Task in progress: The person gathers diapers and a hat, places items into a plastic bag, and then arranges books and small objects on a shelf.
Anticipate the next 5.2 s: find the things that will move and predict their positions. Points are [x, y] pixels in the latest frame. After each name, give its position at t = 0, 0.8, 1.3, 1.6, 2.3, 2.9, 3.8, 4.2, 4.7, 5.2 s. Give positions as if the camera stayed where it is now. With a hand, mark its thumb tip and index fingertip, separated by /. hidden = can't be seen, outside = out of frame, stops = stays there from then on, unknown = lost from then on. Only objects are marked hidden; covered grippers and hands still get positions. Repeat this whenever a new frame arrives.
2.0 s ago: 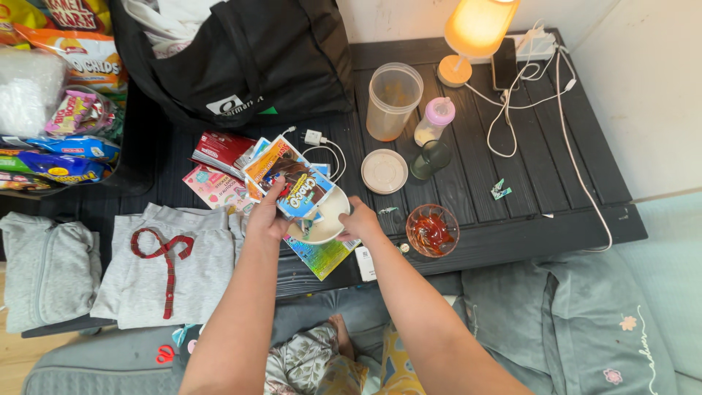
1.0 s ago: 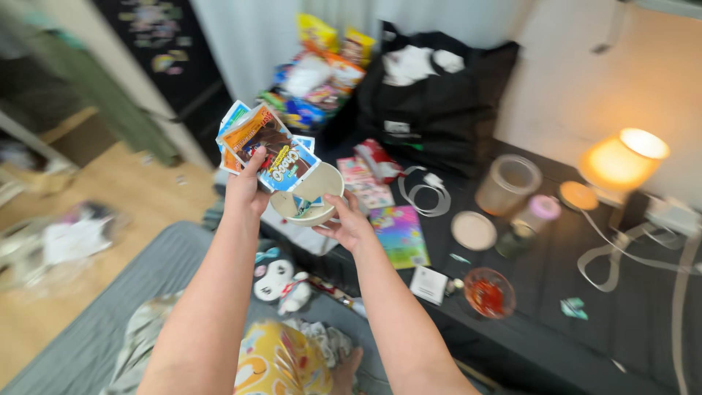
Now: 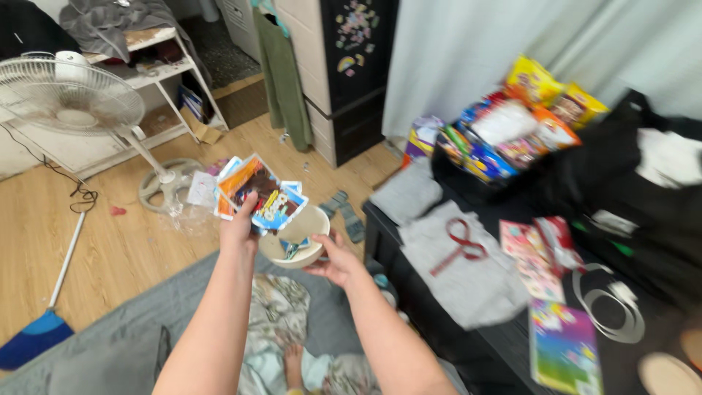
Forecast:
white bowl: [295, 237] [197, 167] [176, 114] [190, 116] [200, 134] [169, 157] [189, 227] [210, 243] [189, 232] [126, 195]
bunch of blue and orange snack wrappers: [258, 194] [155, 152] [155, 103] [174, 102] [195, 115] [167, 140] [195, 216] [218, 232] [199, 222] [139, 181]
clear plastic bag with trash: [202, 195] [202, 195] [202, 195] [202, 195] [202, 195] [202, 195] [202, 195] [202, 195] [218, 185] [156, 166]
left hand: [256, 194]/[243, 182] [149, 149]/[143, 142] [151, 100]/[150, 98] [169, 97]/[171, 97] [191, 115]/[199, 112] [144, 145]/[165, 134] [172, 232]/[179, 230] [200, 236]/[198, 237] [195, 206]/[201, 197] [135, 146]/[150, 137]
right hand: [314, 236]/[322, 226] [208, 164]/[224, 162] [186, 109]/[197, 111] [192, 106]/[204, 107] [198, 124]/[214, 126] [169, 151]/[189, 154] [192, 223]/[207, 226] [215, 239]/[226, 242] [191, 229]/[204, 234] [126, 190]/[147, 197]

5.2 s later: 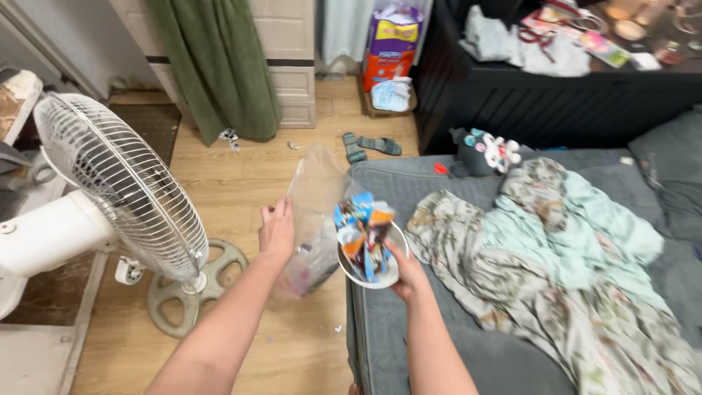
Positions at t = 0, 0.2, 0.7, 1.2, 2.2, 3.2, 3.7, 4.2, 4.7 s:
white bowl: [374, 256] [386, 239] [373, 251] [359, 248] [335, 269] [314, 264] [318, 217] [343, 188] [402, 134]
bunch of blue and orange snack wrappers: [363, 233] [375, 214] [360, 228] [347, 224] [325, 241] [316, 242] hidden hidden hidden
clear plastic bag with trash: [313, 225] [337, 271] [333, 295] [301, 269] [342, 254] [296, 283] [339, 270] [371, 256] [325, 211]
left hand: [283, 224]/[287, 199] [291, 233]/[306, 198] [308, 224]/[300, 200] [286, 246]/[298, 211] [304, 240]/[309, 167] [259, 207]/[268, 104] [274, 209]/[268, 146] [277, 177]/[266, 156] [283, 134]/[271, 123]
right hand: [388, 242]/[387, 236] [401, 225]/[393, 224] [388, 238]/[391, 232] [376, 233]/[381, 228] [331, 243]/[344, 226] [294, 279]/[297, 275] [358, 223]/[357, 227] [342, 243]/[346, 236] [390, 183]/[395, 178]

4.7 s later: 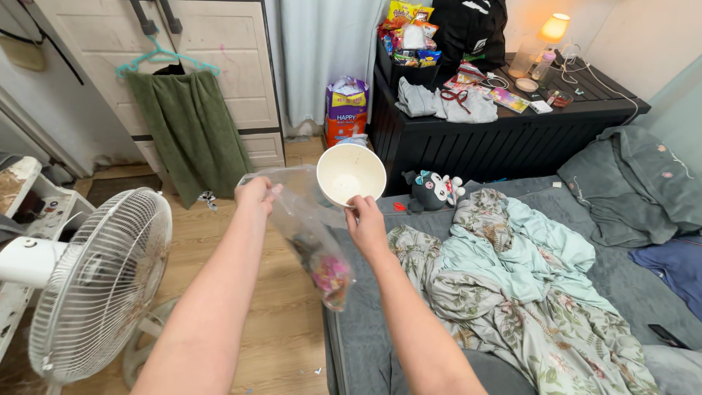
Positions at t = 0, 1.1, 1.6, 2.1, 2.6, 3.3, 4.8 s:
white bowl: [351, 176] [335, 88] [381, 58] [391, 43] [411, 35] [486, 42] [536, 51]
clear plastic bag with trash: [307, 241] [260, 188] [285, 131] [291, 125] hidden hidden hidden
left hand: [269, 186]/[259, 178] [241, 133]/[219, 140] [247, 94]/[232, 96] [240, 87]/[222, 81] [321, 112]/[307, 119] [430, 90]/[428, 88] [470, 112]/[464, 111]
right hand: [347, 209]/[350, 205] [336, 138]/[339, 133] [372, 112]/[374, 107] [379, 94]/[381, 90] [400, 82]/[401, 81] [470, 89]/[472, 87] [513, 95]/[513, 82]

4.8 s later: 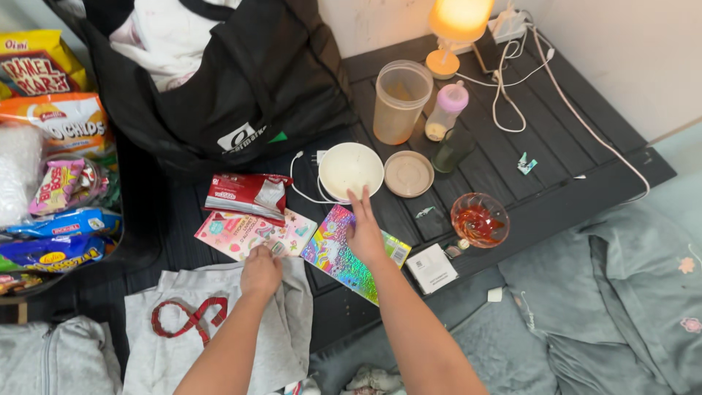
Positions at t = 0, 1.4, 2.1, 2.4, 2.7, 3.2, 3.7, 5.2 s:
white bowl: [351, 172] [350, 193] stops
pink sticker book: [254, 232] [268, 223] [177, 223] [173, 216] [212, 236] [186, 271] [164, 308] [185, 175]
rainbow 1500 sticker book: [351, 255] [352, 257] [348, 274] [362, 245] [284, 199] [294, 251] [316, 277] [289, 257]
left hand: [277, 259]/[268, 252] [270, 233]/[238, 250] [190, 218]/[157, 221] [142, 215]/[124, 204] [170, 237]/[172, 206] [178, 274]/[182, 213] [182, 297]/[199, 234] [242, 250]/[256, 218]
right hand: [351, 233]/[348, 198] [358, 251]/[376, 229] [347, 252]/[362, 230] [369, 236]/[387, 208] [353, 220]/[341, 200] [356, 268]/[345, 243] [374, 256]/[387, 210] [384, 272]/[415, 266]

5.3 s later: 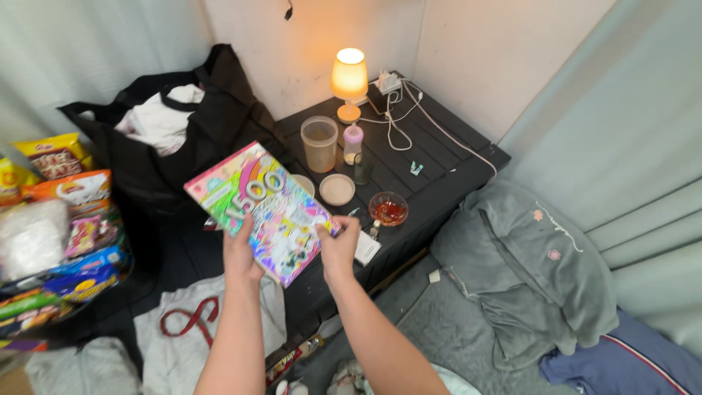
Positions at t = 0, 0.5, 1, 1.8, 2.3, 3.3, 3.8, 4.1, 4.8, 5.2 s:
pink sticker book: [225, 167] [255, 209] [263, 222] [219, 160] [262, 118] hidden hidden hidden hidden hidden
rainbow 1500 sticker book: [265, 214] [284, 255] [292, 264] [267, 187] [311, 168] [460, 74] [455, 58] [412, 63] outside outside
small white box: [366, 248] [368, 250] [361, 252] [280, 200] [314, 165] [434, 67] [425, 53] [385, 62] outside outside
left hand: [254, 215]/[247, 203] [270, 251]/[265, 240] [276, 260]/[272, 251] [246, 193]/[254, 181] [302, 161]/[300, 143] [436, 54]/[437, 50] [440, 38]/[432, 37] [397, 42]/[390, 38] outside outside
right hand: [319, 227]/[334, 222] [360, 269]/[382, 247] [356, 270]/[376, 248] [266, 233]/[300, 182] [377, 175]/[371, 173] [506, 92]/[492, 81] [512, 77]/[496, 80] [461, 78]/[450, 78] outside outside

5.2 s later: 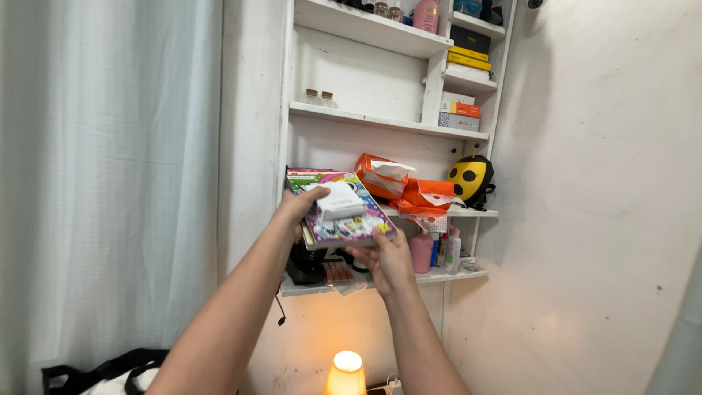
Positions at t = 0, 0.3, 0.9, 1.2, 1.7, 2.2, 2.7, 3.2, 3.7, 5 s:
rainbow 1500 sticker book: [340, 208] [355, 183] [342, 170] [329, 170] [332, 172] stops
small white box: [340, 201] [346, 174] [335, 162] [324, 163] [327, 163] [323, 165] [319, 165] [321, 166] [320, 166] [325, 169]
left hand: [326, 189]/[306, 185] [334, 164]/[324, 151] [330, 180]/[318, 158] [315, 179]/[310, 158] [324, 179]/[312, 164] [312, 162]/[307, 158] [317, 170]/[304, 163] [319, 171]/[305, 163] [318, 170]/[304, 161] [342, 241]/[341, 235]
right hand: [377, 225]/[377, 224] [375, 190]/[372, 189] [339, 166]/[359, 177] [335, 169]/[352, 175] [339, 169]/[345, 170] [338, 173]/[346, 173] [338, 174]/[338, 173] [338, 175]/[339, 174] [337, 175]/[339, 174] [374, 220]/[380, 223]

